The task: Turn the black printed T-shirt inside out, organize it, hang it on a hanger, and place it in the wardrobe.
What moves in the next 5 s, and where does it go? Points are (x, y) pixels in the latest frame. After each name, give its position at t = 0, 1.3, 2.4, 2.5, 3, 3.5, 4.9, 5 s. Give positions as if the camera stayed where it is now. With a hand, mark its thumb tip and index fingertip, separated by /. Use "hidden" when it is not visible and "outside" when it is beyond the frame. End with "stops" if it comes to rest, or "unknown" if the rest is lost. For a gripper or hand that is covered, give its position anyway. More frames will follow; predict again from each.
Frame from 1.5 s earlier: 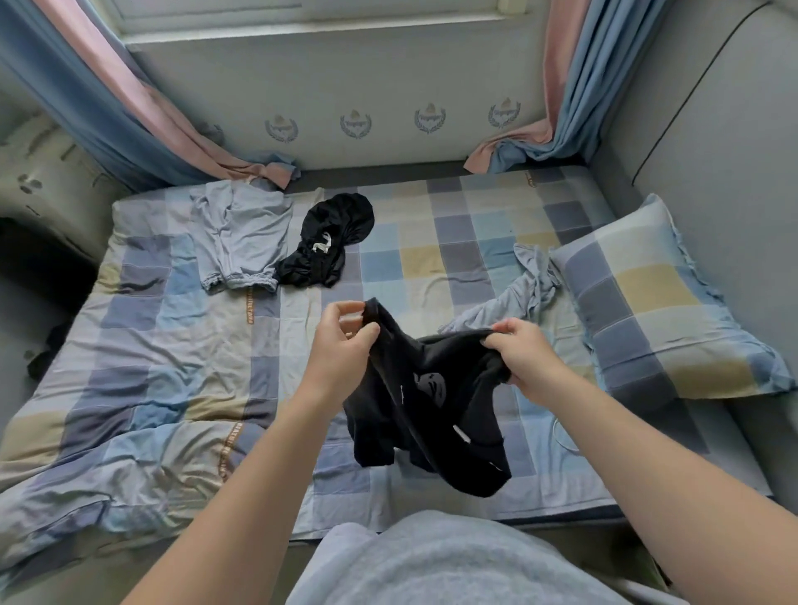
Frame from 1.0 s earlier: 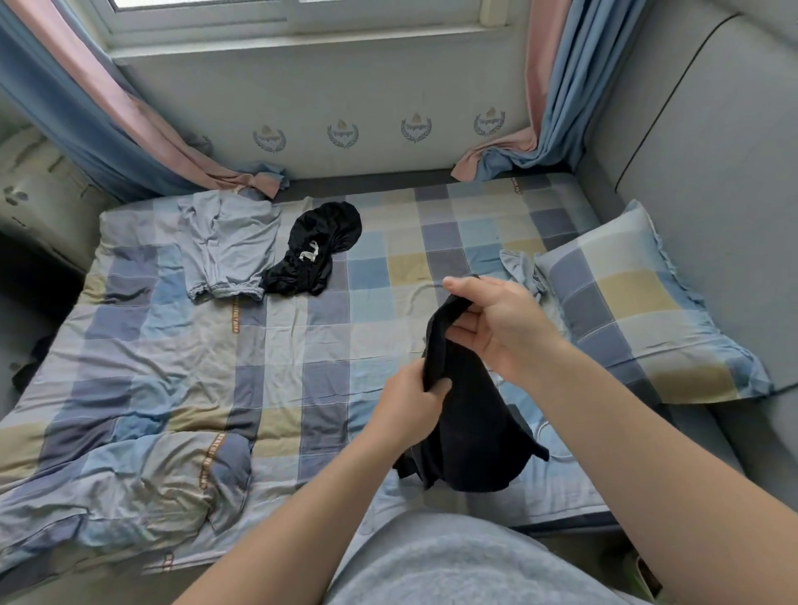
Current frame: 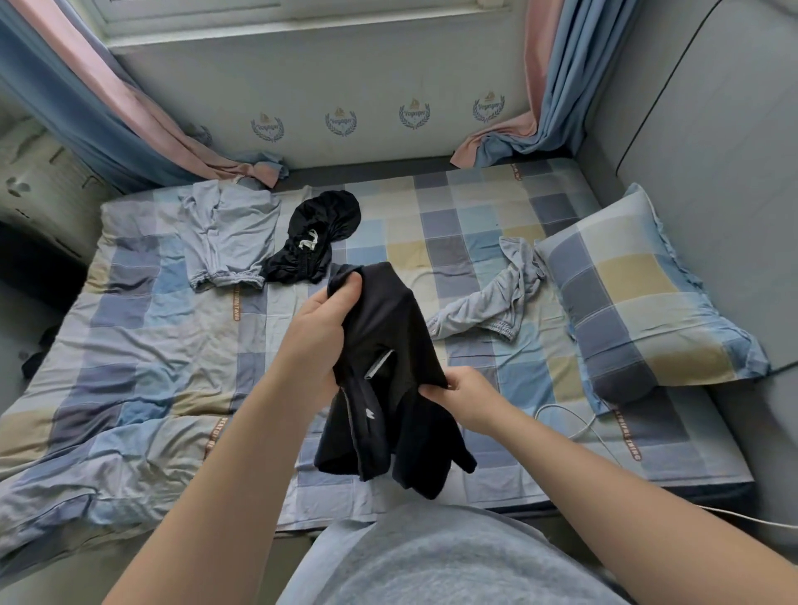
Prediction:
black printed T-shirt: (389, 380) (361, 373) (426, 315) (412, 323) (390, 363) (359, 407) (353, 387) (345, 393)
left hand: (360, 277)/(380, 291) (344, 301)/(356, 312) (374, 344)/(380, 344) (355, 327)/(363, 325) (329, 309)/(337, 309) (373, 337)/(379, 330) (356, 306)/(373, 313) (348, 308)/(368, 313)
right hand: (419, 387)/(425, 402) (381, 365)/(386, 322) (465, 251)/(448, 255) (487, 256)/(464, 259) (546, 302)/(535, 308) (386, 358)/(384, 348) (393, 333)/(387, 306) (376, 346)/(365, 334)

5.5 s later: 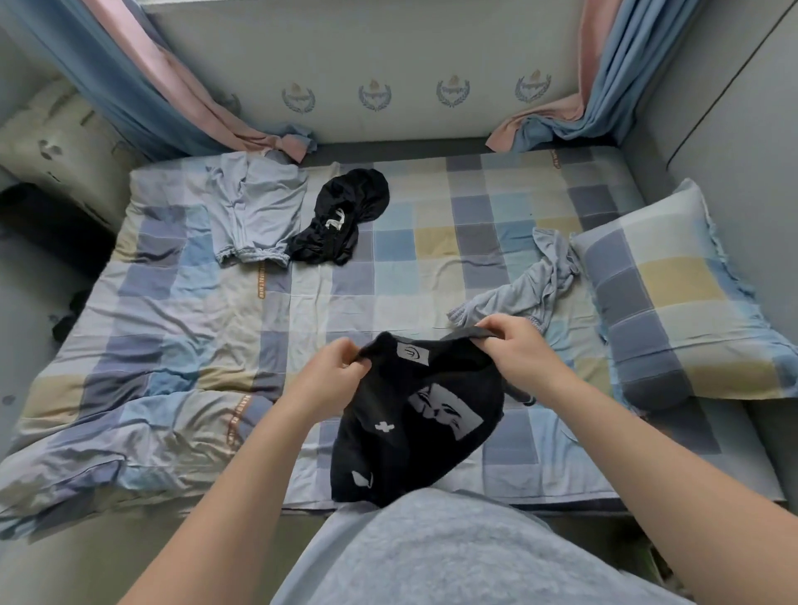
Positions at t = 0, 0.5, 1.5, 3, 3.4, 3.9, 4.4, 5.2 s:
black printed T-shirt: (418, 412) (469, 407) outside hidden hidden hidden hidden hidden
left hand: (368, 359)/(360, 371) (386, 361)/(402, 365) outside unknown
right hand: (474, 337)/(472, 348) (514, 352)/(516, 372) outside unknown

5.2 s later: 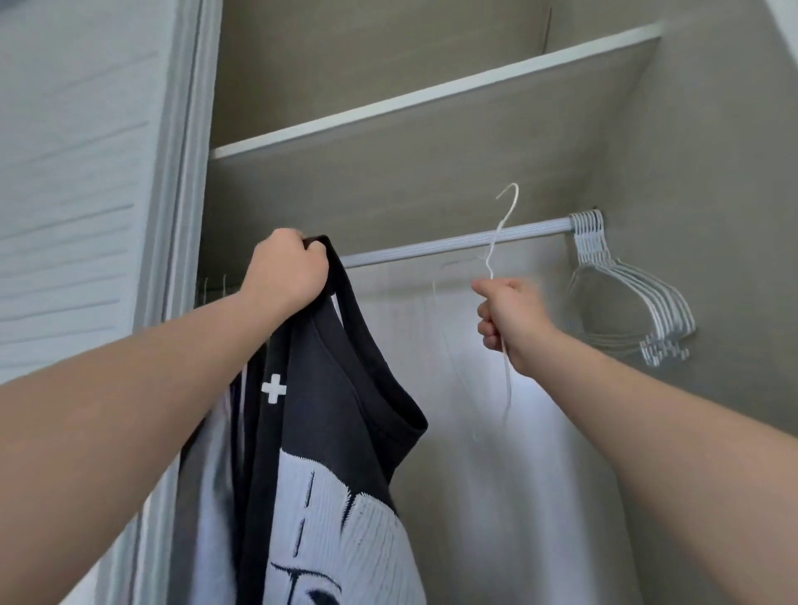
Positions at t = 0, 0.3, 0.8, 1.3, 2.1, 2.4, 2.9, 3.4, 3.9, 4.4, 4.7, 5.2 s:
black printed T-shirt: (330, 455) (214, 508) hidden hidden hidden hidden hidden hidden hidden hidden hidden hidden
white wire hanger: (499, 312) (460, 351) (239, 375) hidden hidden hidden hidden hidden hidden hidden hidden hidden
left hand: (305, 243)/(303, 267) (205, 208)/(202, 237) unknown
right hand: (475, 290)/(483, 294) (440, 316)/(439, 316) (273, 234)/(306, 296) unknown

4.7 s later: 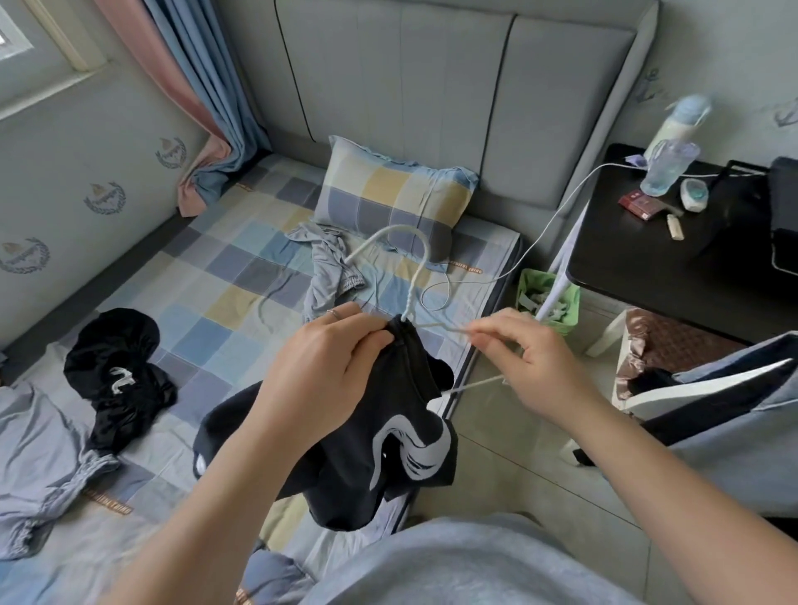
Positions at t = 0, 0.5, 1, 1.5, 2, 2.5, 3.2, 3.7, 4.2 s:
black printed T-shirt: (368, 430) (399, 399) (385, 429) (379, 426) (414, 415) (436, 423) (444, 411) (429, 428) (451, 450)
white wire hanger: (409, 343) (402, 311) (386, 329) (369, 343) (423, 339) (492, 332) (496, 325) (485, 350) (482, 358)
left hand: (380, 327)/(390, 333) (375, 314)/(387, 324) (371, 344)/(370, 340) (343, 356)/(354, 359) (410, 370)/(410, 357) (315, 338)/(328, 332) (322, 367)/(331, 335) (306, 339)/(327, 330) (334, 358)/(352, 359)
right hand: (476, 339)/(461, 335) (414, 356)/(421, 350) (460, 397)/(462, 393) (495, 350)/(500, 355) (428, 325)/(432, 335) (482, 310)/(484, 341) (504, 296)/(499, 330) (486, 336)/(481, 362) (488, 342)/(479, 368)

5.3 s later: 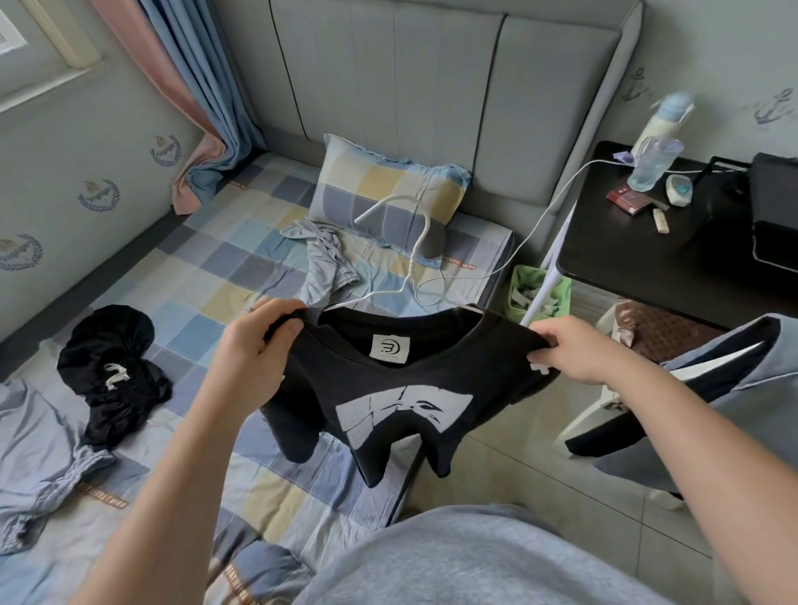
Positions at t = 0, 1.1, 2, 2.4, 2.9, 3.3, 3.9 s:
black printed T-shirt: (399, 393) (403, 373) (751, 561) outside outside outside hidden
white wire hanger: (407, 297) (403, 273) outside outside outside hidden hidden
left hand: (292, 322)/(307, 314) (293, 290)/(307, 277) (650, 381)/(684, 390) outside outside outside unknown
right hand: (530, 359)/(524, 359) (533, 292)/(512, 306) outside outside outside outside unknown

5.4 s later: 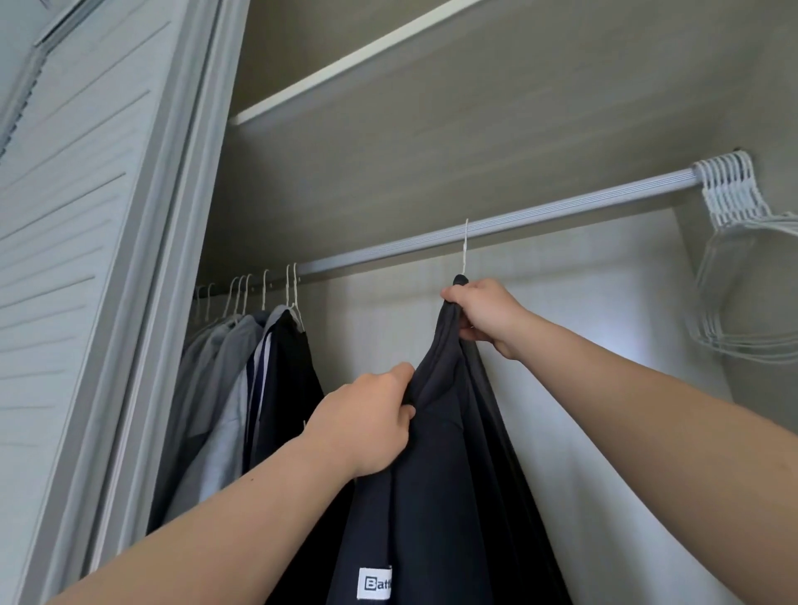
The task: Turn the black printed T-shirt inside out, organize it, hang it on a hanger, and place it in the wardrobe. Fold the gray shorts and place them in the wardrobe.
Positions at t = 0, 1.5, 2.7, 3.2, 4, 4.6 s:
black printed T-shirt: (436, 480) (286, 510) hidden hidden hidden hidden
white wire hanger: (464, 272) (298, 301) hidden hidden hidden hidden
left hand: (410, 403)/(399, 401) (242, 452)/(259, 412) unknown
right hand: (442, 291)/(449, 302) (307, 348)/(295, 348) unknown

